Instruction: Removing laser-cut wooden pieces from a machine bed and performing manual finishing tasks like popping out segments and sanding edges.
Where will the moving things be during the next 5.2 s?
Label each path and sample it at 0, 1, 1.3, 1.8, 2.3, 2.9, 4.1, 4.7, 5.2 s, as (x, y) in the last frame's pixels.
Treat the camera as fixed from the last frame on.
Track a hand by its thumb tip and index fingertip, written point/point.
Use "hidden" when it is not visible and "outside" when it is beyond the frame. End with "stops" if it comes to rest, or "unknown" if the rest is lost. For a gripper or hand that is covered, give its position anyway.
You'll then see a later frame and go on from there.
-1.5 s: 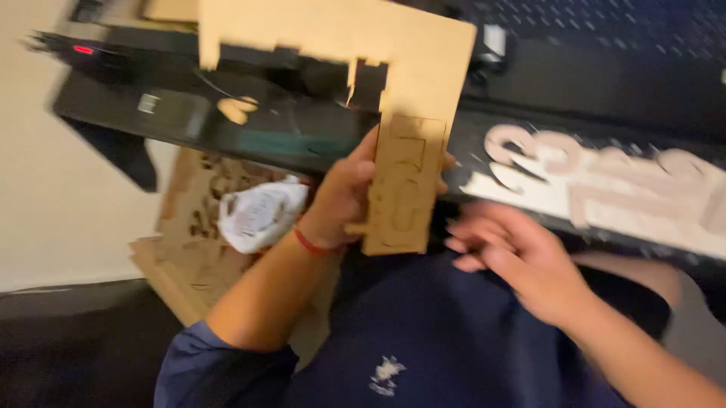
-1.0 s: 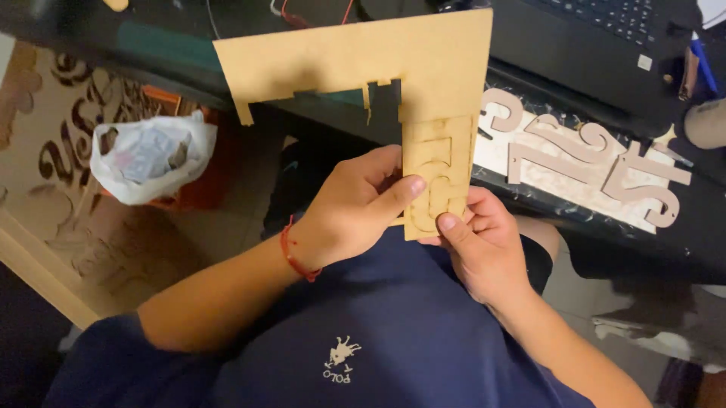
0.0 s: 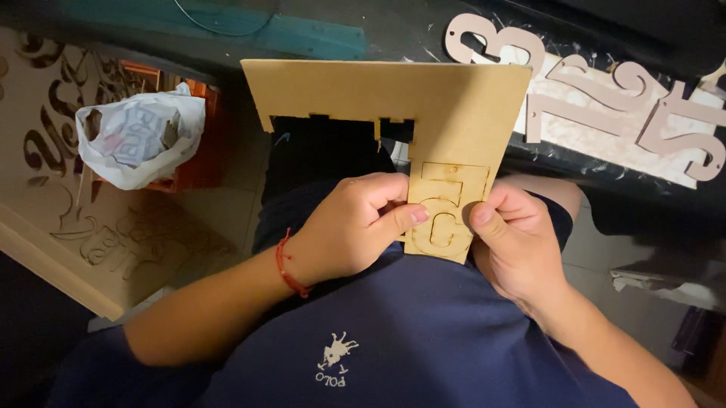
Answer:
L-shaped laser-cut wooden sheet: (437, 108) (428, 99) (425, 103) (423, 112) (422, 105) (425, 109) (393, 98) (385, 114) (400, 99)
wooden number 5 cutout: (445, 204) (443, 196) (441, 197) (438, 202) (437, 197) (437, 198) (420, 190) (420, 200) (425, 192)
left hand: (422, 207)/(406, 221) (466, 200)/(462, 204) (460, 202)/(458, 201) (454, 202)/(457, 199) (454, 201)/(453, 189) (458, 198)/(454, 197) (437, 193)/(436, 189) (442, 202)/(435, 189) (429, 215)/(434, 179)
right hand: (472, 201)/(466, 220) (462, 240)/(461, 223) (459, 241)/(464, 213) (455, 235)/(456, 218) (454, 228)/(456, 212) (452, 227)/(457, 216) (444, 238)/(449, 228) (445, 238)/(449, 233) (447, 228)/(448, 199)

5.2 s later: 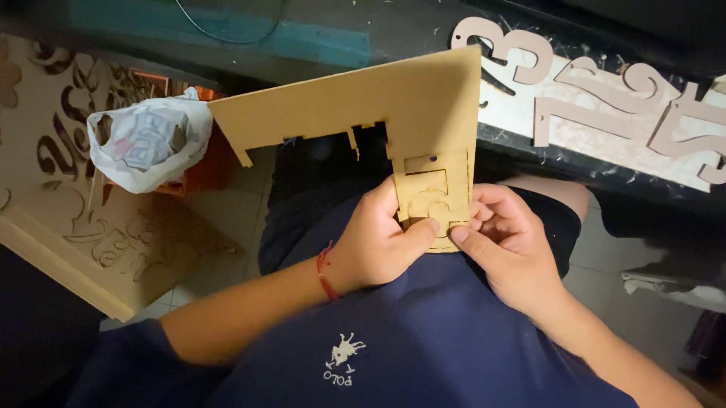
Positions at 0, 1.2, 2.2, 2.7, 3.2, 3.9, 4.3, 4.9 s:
L-shaped laser-cut wooden sheet: (406, 102) (427, 99) (435, 84) (428, 82) (423, 80) (414, 76) (415, 75) (414, 86)
wooden number 5 cutout: (431, 195) (438, 199) (442, 187) (441, 183) (438, 188) (435, 177) (437, 177) (436, 184)
left hand: (435, 218)/(440, 182) (432, 177)/(450, 185) (454, 211)/(449, 193) (443, 190)/(447, 187) (424, 173)/(436, 183) stops
right hand: (453, 230)/(455, 202) (460, 231)/(454, 212) (463, 221)/(466, 203) (466, 215)/(456, 197) (473, 227)/(460, 199) (448, 254)/(443, 214) (446, 246)/(446, 207) (471, 228)/(447, 177)

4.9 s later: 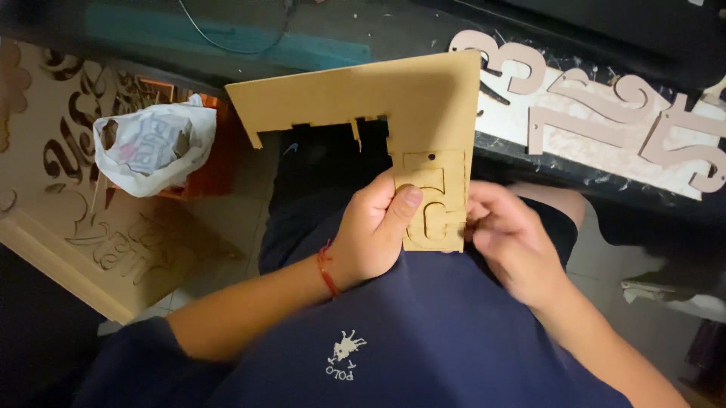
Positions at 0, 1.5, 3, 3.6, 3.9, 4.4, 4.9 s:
L-shaped laser-cut wooden sheet: (408, 100) (428, 113) (513, 135) (555, 76) (524, 33) (86, 34) (423, 83)
wooden number 5 cutout: (430, 193) (438, 216) (484, 213) (509, 206) (524, 233) (517, 187) (532, 224)
T-shaped wooden scrap with rounded head: hidden hidden hidden hidden hidden (211, 138) (325, 223)
left hand: (418, 179)/(428, 191) (421, 190)/(443, 169) (474, 228)/(505, 191) (444, 215)/(466, 202) (438, 199)/(451, 185) (193, 169)/(203, 149) (284, 207)/(304, 205)
right hand: (464, 235)/(441, 186) (462, 235)/(450, 213) (492, 226)/(486, 226) (528, 214)/(520, 212) (549, 235)/(531, 199) (544, 165)/(543, 157) (484, 175)/(473, 177)

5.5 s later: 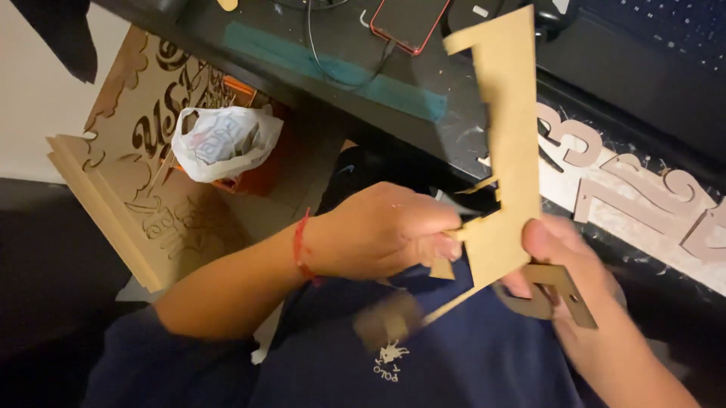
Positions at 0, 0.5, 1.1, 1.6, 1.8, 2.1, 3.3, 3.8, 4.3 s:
L-shaped laser-cut wooden sheet: (514, 164) (665, 217) (638, 194) (596, 189) (573, 188) (481, 209) (176, 183) hidden hidden
wooden number 5 cutout: (544, 289) (594, 298) (544, 309) (500, 301) (524, 293) (551, 317) (483, 214) (487, 227) (491, 242)
T-shaped wooden scrap with rounded head: (386, 321) (447, 188) (422, 160) (432, 181) (291, 176) (302, 265) hidden hidden (289, 143)
left hand: (456, 246)/(425, 242) (288, 93)/(303, 130) (470, 200)/(444, 232) (455, 178)/(426, 199) (351, 143)/(316, 170) (332, 202)/(354, 171) (161, 213)/(169, 212) (206, 170)/(207, 179) (282, 165)/(280, 198)
right hand: (531, 230)/(514, 277) (653, 242)/(592, 268) (574, 244)/(509, 268) (515, 241)/(474, 257) (533, 231)/(496, 247) (498, 259)/(478, 282) (489, 153)/(443, 201) (570, 196)/(562, 183) (510, 170)/(469, 185)

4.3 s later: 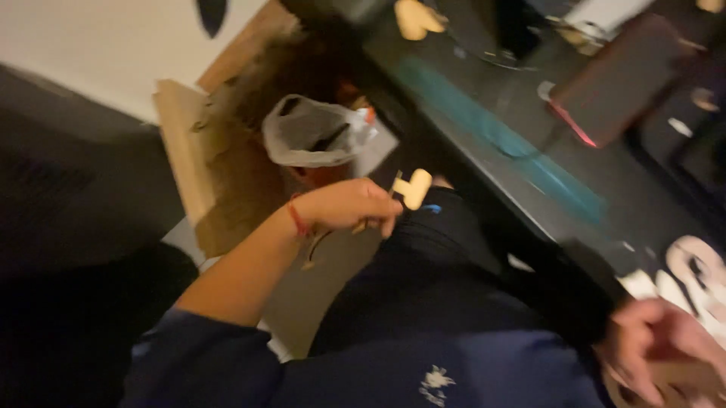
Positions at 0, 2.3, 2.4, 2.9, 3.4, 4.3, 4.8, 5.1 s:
wooden number 5 cutout: (630, 394) outside outside outside (676, 295) outside outside outside
left hand: (402, 208)/(386, 237) (561, 338)/(549, 338) outside/(710, 404) outside (681, 346)/(674, 292) outside outside outside
right hand: (681, 329)/(617, 318) outside outside outside outside outside outside outside

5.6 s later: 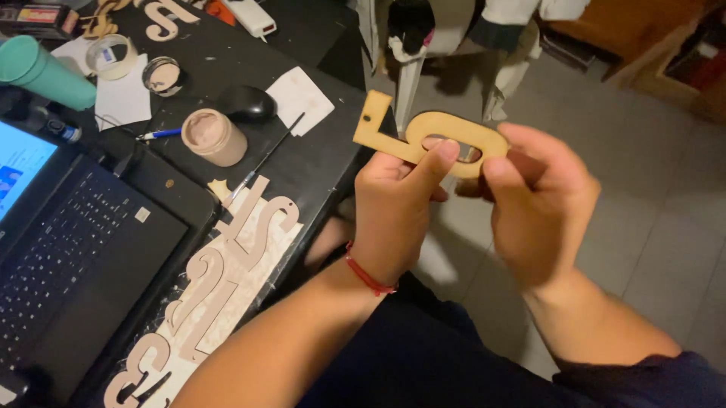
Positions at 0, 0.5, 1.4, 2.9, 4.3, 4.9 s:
wooden number 5 cutout: (425, 130) (425, 130) (429, 155) (420, 118) (427, 139) (433, 145)
folded brown sandpaper: (488, 181) (536, 133) (493, 141) (458, 150) (453, 175) (465, 169)
left hand: (450, 145)/(446, 153) (422, 143)/(399, 158) (416, 144)/(418, 154) (400, 104)/(413, 113) (408, 123)/(413, 143) (418, 126)/(418, 145)
right hand: (494, 161)/(503, 133) (495, 124)/(498, 102) (511, 130)/(498, 92) (473, 166)/(473, 124) (472, 172)/(461, 162) (487, 166)/(455, 159)

